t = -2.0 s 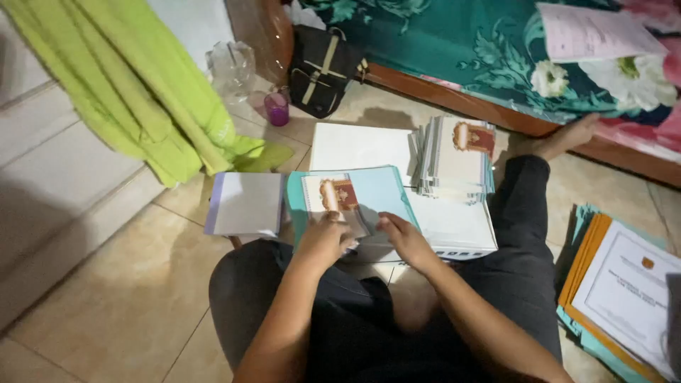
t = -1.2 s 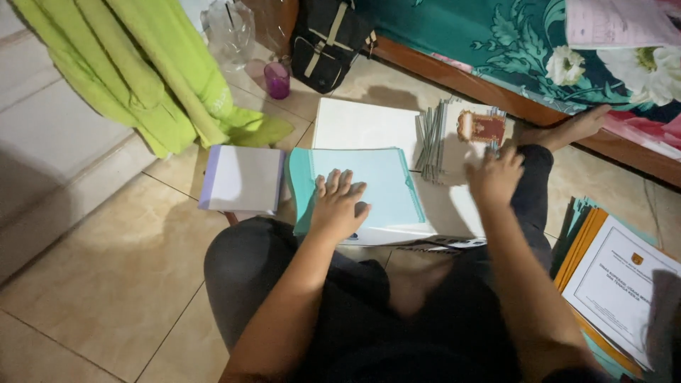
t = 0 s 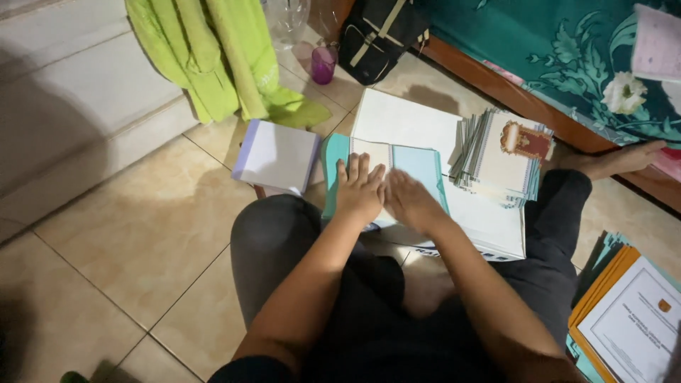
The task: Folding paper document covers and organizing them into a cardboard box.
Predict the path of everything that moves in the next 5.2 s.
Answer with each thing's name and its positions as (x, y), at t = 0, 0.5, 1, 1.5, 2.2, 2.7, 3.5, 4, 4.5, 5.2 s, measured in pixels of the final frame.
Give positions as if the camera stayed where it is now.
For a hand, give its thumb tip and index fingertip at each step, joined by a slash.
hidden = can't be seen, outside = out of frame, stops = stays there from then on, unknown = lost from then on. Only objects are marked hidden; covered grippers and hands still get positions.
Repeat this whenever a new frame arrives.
folded cream cover with maroon emblem: (367, 179) (381, 174) (390, 177) (424, 164) (397, 179) (382, 179) (483, 154) (519, 149) stops
folded cream cover with maroon emblem: (419, 172) (419, 172) (419, 172) (419, 172) (419, 172) (419, 172) (419, 172) (419, 172) (418, 164) (371, 178)
left hand: (383, 186)/(381, 169) (375, 178)/(376, 157) (350, 172)/(336, 156) (368, 168)/(364, 163) (355, 156)/(361, 139) (381, 190)/(384, 172) (430, 223)/(434, 202) (411, 206)/(407, 184) (398, 203)/(400, 175) (378, 190)/(380, 173)
right hand: (386, 191)/(388, 172) (394, 239)/(397, 208) (393, 213)/(401, 194) (418, 193)/(435, 183) (383, 219)/(387, 197) (388, 188)/(394, 167) (484, 204)/(486, 197) (472, 195)/(491, 188) (421, 211)/(422, 201) (383, 164)/(392, 145)

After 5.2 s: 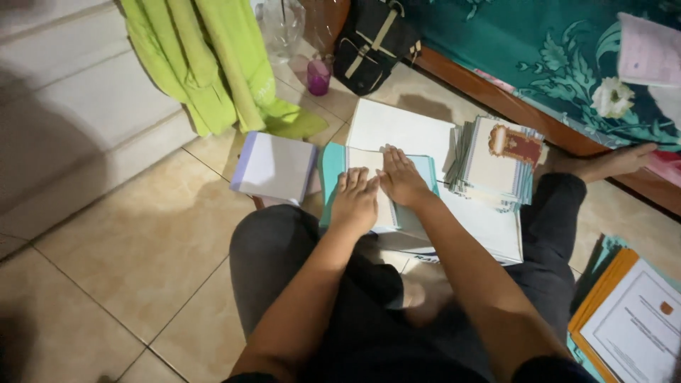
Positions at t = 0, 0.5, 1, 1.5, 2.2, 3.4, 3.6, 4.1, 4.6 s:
folded cream cover with maroon emblem: (366, 187) (375, 184) (368, 187) (393, 188) (365, 189) (409, 186) (496, 138) (511, 152) (511, 152)
folded cream cover with maroon emblem: (424, 176) (424, 176) (424, 176) (424, 176) (424, 176) (424, 176) (424, 176) (424, 176) (390, 180)
left hand: (375, 197)/(377, 180) (369, 194)/(374, 173) (391, 235)/(386, 194) (418, 233)/(418, 224) (364, 176)/(367, 149) (419, 233)/(424, 232) (407, 204)/(411, 187) (406, 213)/(397, 187) (389, 209)/(390, 189)
right hand: (380, 171)/(388, 152) (399, 222)/(403, 205) (415, 187)/(407, 184) (418, 199)/(416, 189) (382, 225)/(378, 202) (427, 216)/(422, 213) (516, 170)/(520, 163) (431, 210)/(445, 202) (401, 220)/(403, 189)

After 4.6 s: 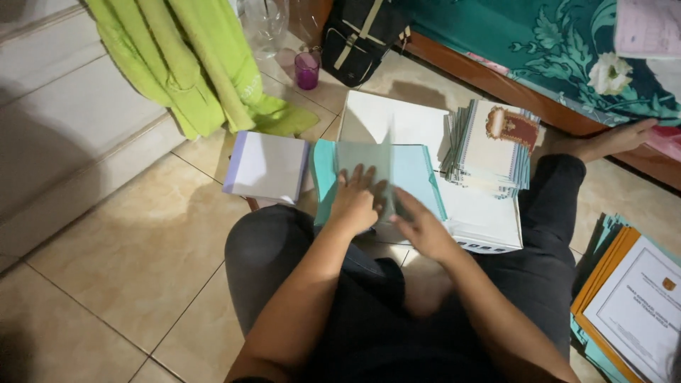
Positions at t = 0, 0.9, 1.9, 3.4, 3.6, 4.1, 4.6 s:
folded cream cover with maroon emblem: (370, 181) (335, 183) (393, 177) (361, 180) (389, 175) (396, 175) (499, 162)
left hand: (380, 207)/(380, 187) (366, 190)/(362, 168) (399, 219)/(395, 218) (373, 230)/(363, 179) (373, 222)/(367, 198) (371, 214)/(367, 198) (442, 228)/(460, 206)
right hand: (391, 218)/(392, 186) (387, 239)/(384, 210) (410, 186)/(401, 193) (388, 244)/(385, 212) (414, 219)/(403, 210) (414, 210)/(404, 208) (468, 196)/(466, 193)

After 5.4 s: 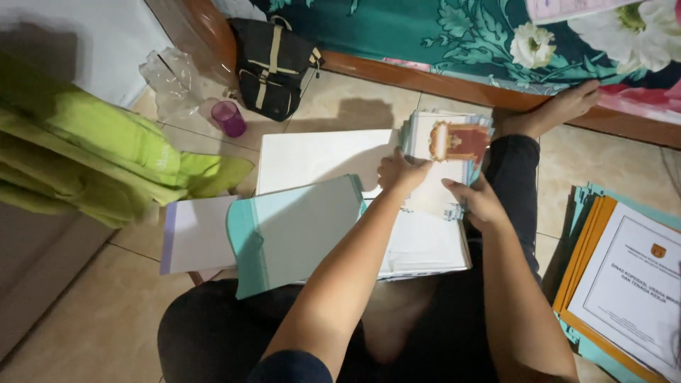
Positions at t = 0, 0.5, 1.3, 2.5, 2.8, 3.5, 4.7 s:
stack of folded covers: (445, 165) (392, 158) (324, 201) (312, 211) (309, 212) (296, 221) (300, 224)
left hand: (426, 158)/(399, 151) (359, 173)/(329, 148) (304, 242)/(258, 181) (291, 247)/(251, 189) (284, 238)/(242, 188) (278, 245)/(250, 189) (277, 254)/(255, 197)
right hand: (446, 186)/(461, 163) (399, 201)/(410, 172) (343, 234)/(347, 216) (338, 236)/(351, 201) (336, 229)/(355, 179) (252, 253)/(262, 198) (240, 261)/(250, 197)

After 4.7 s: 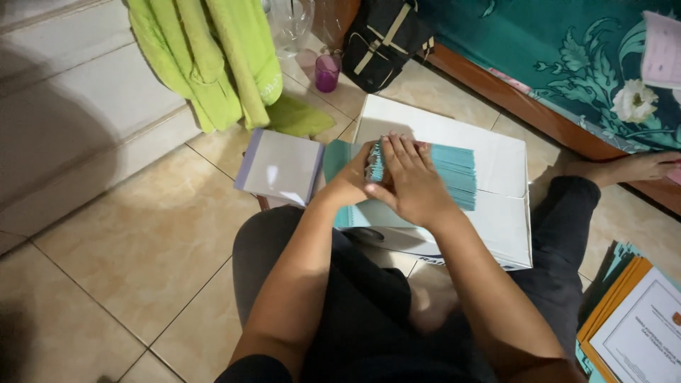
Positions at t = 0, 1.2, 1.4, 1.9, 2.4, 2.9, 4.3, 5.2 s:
stack of folded covers: (424, 176) (421, 171) (421, 172) (418, 175) (421, 176) (422, 173) (441, 183) outside
left hand: (394, 194)/(384, 141) (404, 185)/(380, 141) (402, 181)/(381, 145) (410, 189)/(377, 147) (394, 195)/(381, 162) (396, 183)/(372, 146) (409, 188)/(390, 157) (664, 288)/(639, 250)
right hand: (366, 187)/(386, 139) (432, 191)/(450, 158) (427, 191)/(445, 172) (453, 188)/(484, 148) (381, 198)/(396, 144) (444, 192)/(465, 169) (449, 207)/(467, 174) (651, 341)/(673, 331)

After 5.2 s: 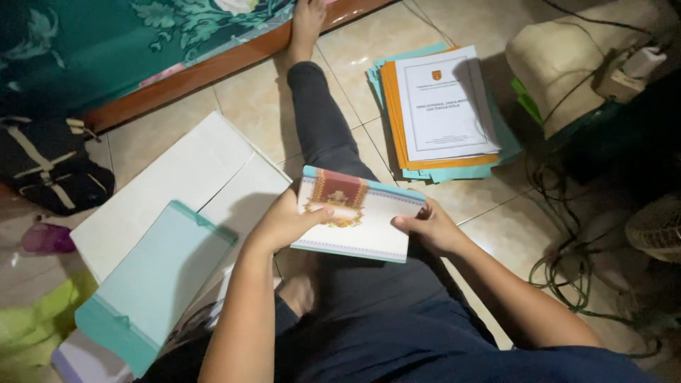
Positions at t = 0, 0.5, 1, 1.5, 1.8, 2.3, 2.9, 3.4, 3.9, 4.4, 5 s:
stack of folded covers: (356, 215) (458, 166) (440, 130) (282, 320) stops
stack of unfolded teal covers: (158, 285) (158, 285) (158, 285) (158, 285) (158, 285) (178, 303) (203, 319) (208, 295) (203, 305) (199, 326) (192, 354)
left hand: (340, 214)/(317, 189) (423, 179)/(399, 169) (410, 164)/(392, 141) (352, 242)/(356, 234) (139, 377)/(121, 369) (134, 357)/(101, 364) (139, 378)/outside outside (158, 366)/(145, 369) (203, 342)/(177, 330) (217, 340)/(211, 334)
right hand: (392, 225)/(392, 201) (472, 182)/(476, 164) (472, 138)/(486, 141) (428, 121)/(446, 115) (329, 232)/(316, 194) (283, 222)/(291, 190) (246, 279)/(251, 256) (262, 264)/(248, 243) (247, 280)/(241, 257) (234, 281)/(236, 257) (228, 303)/(221, 286)

